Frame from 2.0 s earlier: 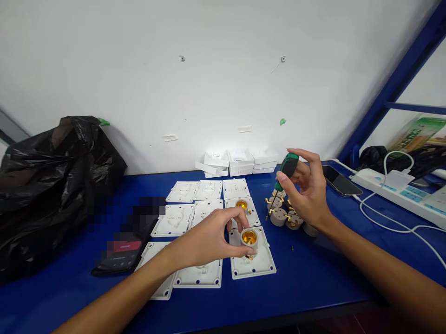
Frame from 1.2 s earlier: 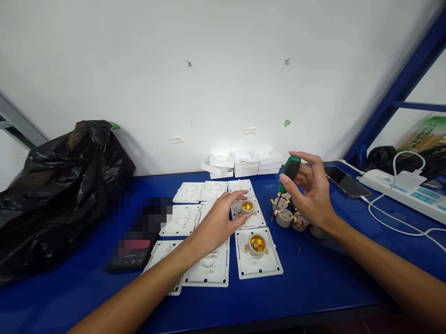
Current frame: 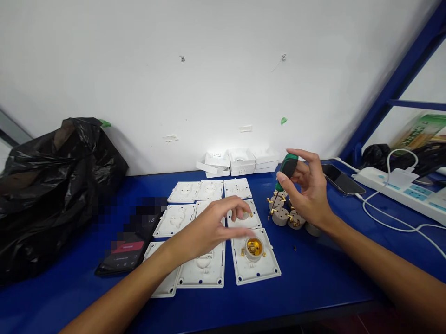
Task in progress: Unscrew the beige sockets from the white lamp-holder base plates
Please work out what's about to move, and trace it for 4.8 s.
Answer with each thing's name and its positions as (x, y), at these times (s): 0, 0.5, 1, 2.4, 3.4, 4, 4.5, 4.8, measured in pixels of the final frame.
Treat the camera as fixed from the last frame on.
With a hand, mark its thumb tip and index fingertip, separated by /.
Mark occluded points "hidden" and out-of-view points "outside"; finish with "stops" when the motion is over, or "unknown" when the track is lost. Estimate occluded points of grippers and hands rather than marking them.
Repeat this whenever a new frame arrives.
green and black screwdriver: (283, 179) (286, 177) (286, 175) (281, 193) (274, 217) (271, 221) (269, 219) (272, 216)
beige socket with brass insert: (254, 249) (273, 254) (295, 249) stops
white square base plate: (255, 256) (277, 263) (295, 256) stops
beige socket with brass insert: (244, 212) (244, 212) (245, 210) (255, 251) stops
white square base plate: (245, 215) (245, 215) (246, 216) (258, 261) stops
left hand: (257, 237)/(252, 219) (279, 282)/(282, 248) (260, 222)/(267, 202) (270, 272)/(250, 250) (267, 271)/(251, 250) (268, 272)/(252, 249) (268, 271)/(257, 248) (267, 273)/(253, 249)
right hand: (276, 176)/(286, 154) (277, 177)/(286, 154) (278, 174)/(286, 152) (276, 197)/(289, 166) (269, 229)/(283, 200) (272, 236)/(278, 204) (272, 235)/(277, 202) (273, 232)/(281, 199)

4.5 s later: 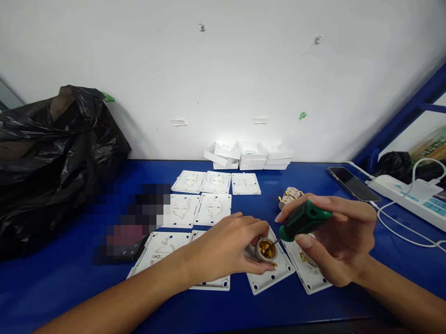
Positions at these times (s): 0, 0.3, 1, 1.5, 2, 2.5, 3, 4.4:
green and black screwdriver: (300, 222) (302, 219) (301, 221) (305, 221) (294, 220) (293, 217) (292, 219) (290, 215)
right hand: (297, 239)/(321, 204) (296, 236)/(328, 201) (296, 240)/(324, 203) (299, 240)/(328, 206) (286, 233)/(307, 198) (282, 231)/(305, 195) (281, 235)/(303, 197) (283, 234)/(290, 191)

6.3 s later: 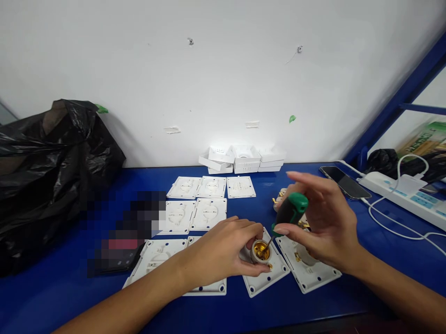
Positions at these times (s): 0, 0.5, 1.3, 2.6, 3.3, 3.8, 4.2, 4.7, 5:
green and black screwdriver: (287, 215) (283, 216) (288, 222) (276, 217) (285, 218) (286, 220) (294, 222) (281, 215) (280, 215)
right hand: (277, 224)/(290, 174) (279, 230)/(280, 191) (276, 233)/(285, 197) (272, 242)/(272, 195) (274, 231)/(281, 197) (279, 231)/(275, 198) (279, 224)/(282, 197) (287, 224)/(279, 193) (294, 218)/(270, 188)

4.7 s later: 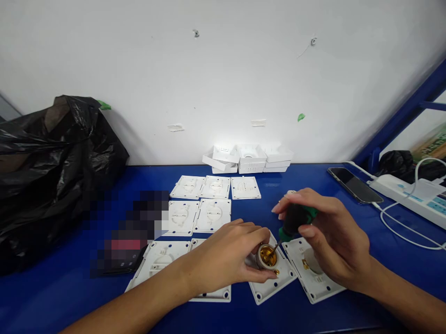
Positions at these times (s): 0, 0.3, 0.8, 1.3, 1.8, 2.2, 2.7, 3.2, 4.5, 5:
green and black screwdriver: (294, 224) (292, 223) (295, 238) (295, 229) (287, 222) (293, 228) (291, 229) (301, 228) (305, 182) (314, 176)
beige socket with brass insert: (266, 257) (267, 257) (266, 255) (266, 256) (266, 256) (267, 256) (266, 256) (266, 256) (251, 215) (253, 208)
white square base plate: (270, 271) (271, 271) (270, 269) (270, 270) (270, 270) (270, 270) (270, 270) (269, 269) (253, 221) (254, 214)
left hand: (279, 283)/(263, 256) (280, 285)/(266, 257) (280, 284)/(272, 254) (280, 286)/(267, 255) (280, 284)/(267, 255) (280, 285)/(267, 256) (279, 282)/(268, 255) (278, 283)/(265, 254) (254, 220)/(258, 205) (306, 252)/(307, 228)
right hand: (299, 232)/(294, 200) (308, 226)/(283, 193) (306, 249)/(287, 227) (300, 245)/(287, 213) (289, 232)/(284, 196) (284, 242)/(295, 207) (285, 243)/(297, 207) (288, 231)/(313, 206) (303, 175)/(310, 161) (309, 169)/(318, 157)

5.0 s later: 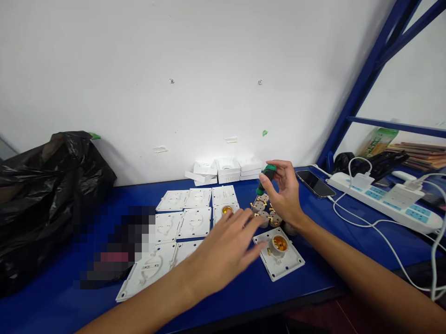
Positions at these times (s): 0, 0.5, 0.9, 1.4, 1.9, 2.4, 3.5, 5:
beige socket with brass insert: (279, 245) (255, 247) (242, 245) (242, 245) (239, 251) (242, 254) (238, 242) (243, 250)
white square base plate: (278, 253) (257, 255) (244, 254) (243, 256) (241, 262) (243, 265) (243, 262) (242, 260)
left hand: (265, 241)/(266, 223) (262, 258)/(272, 248) (246, 252)/(261, 238) (237, 256)/(258, 241) (238, 271)/(253, 247) (249, 276)/(253, 252) (249, 257)/(250, 235) (249, 262)/(260, 245)
right hand: (261, 177)/(266, 167) (258, 180)/(263, 169) (257, 183)/(263, 171) (257, 183)/(262, 171) (257, 184)/(261, 172) (257, 183)/(261, 172) (261, 179)/(262, 170) (258, 181)/(258, 172)

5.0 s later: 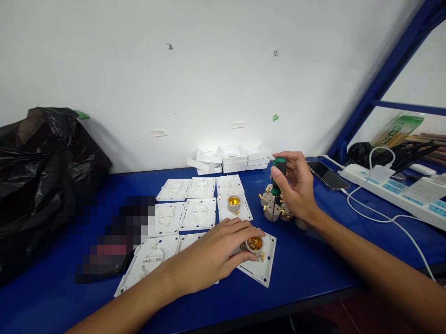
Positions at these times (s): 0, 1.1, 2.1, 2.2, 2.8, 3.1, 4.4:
green and black screwdriver: (277, 179) (277, 179) (279, 186) (278, 189) (275, 193) (280, 188) (294, 175)
left hand: (261, 258)/(272, 239) (260, 265)/(269, 238) (261, 260)/(260, 238) (260, 261)/(261, 239) (260, 261)/(261, 240) (260, 260)/(261, 240) (272, 226)/(276, 222)
right hand: (272, 169)/(273, 159) (271, 170)/(272, 160) (268, 189)/(266, 182) (268, 193)/(266, 186) (265, 198)/(264, 195) (270, 192)/(270, 189) (286, 164)/(288, 165)

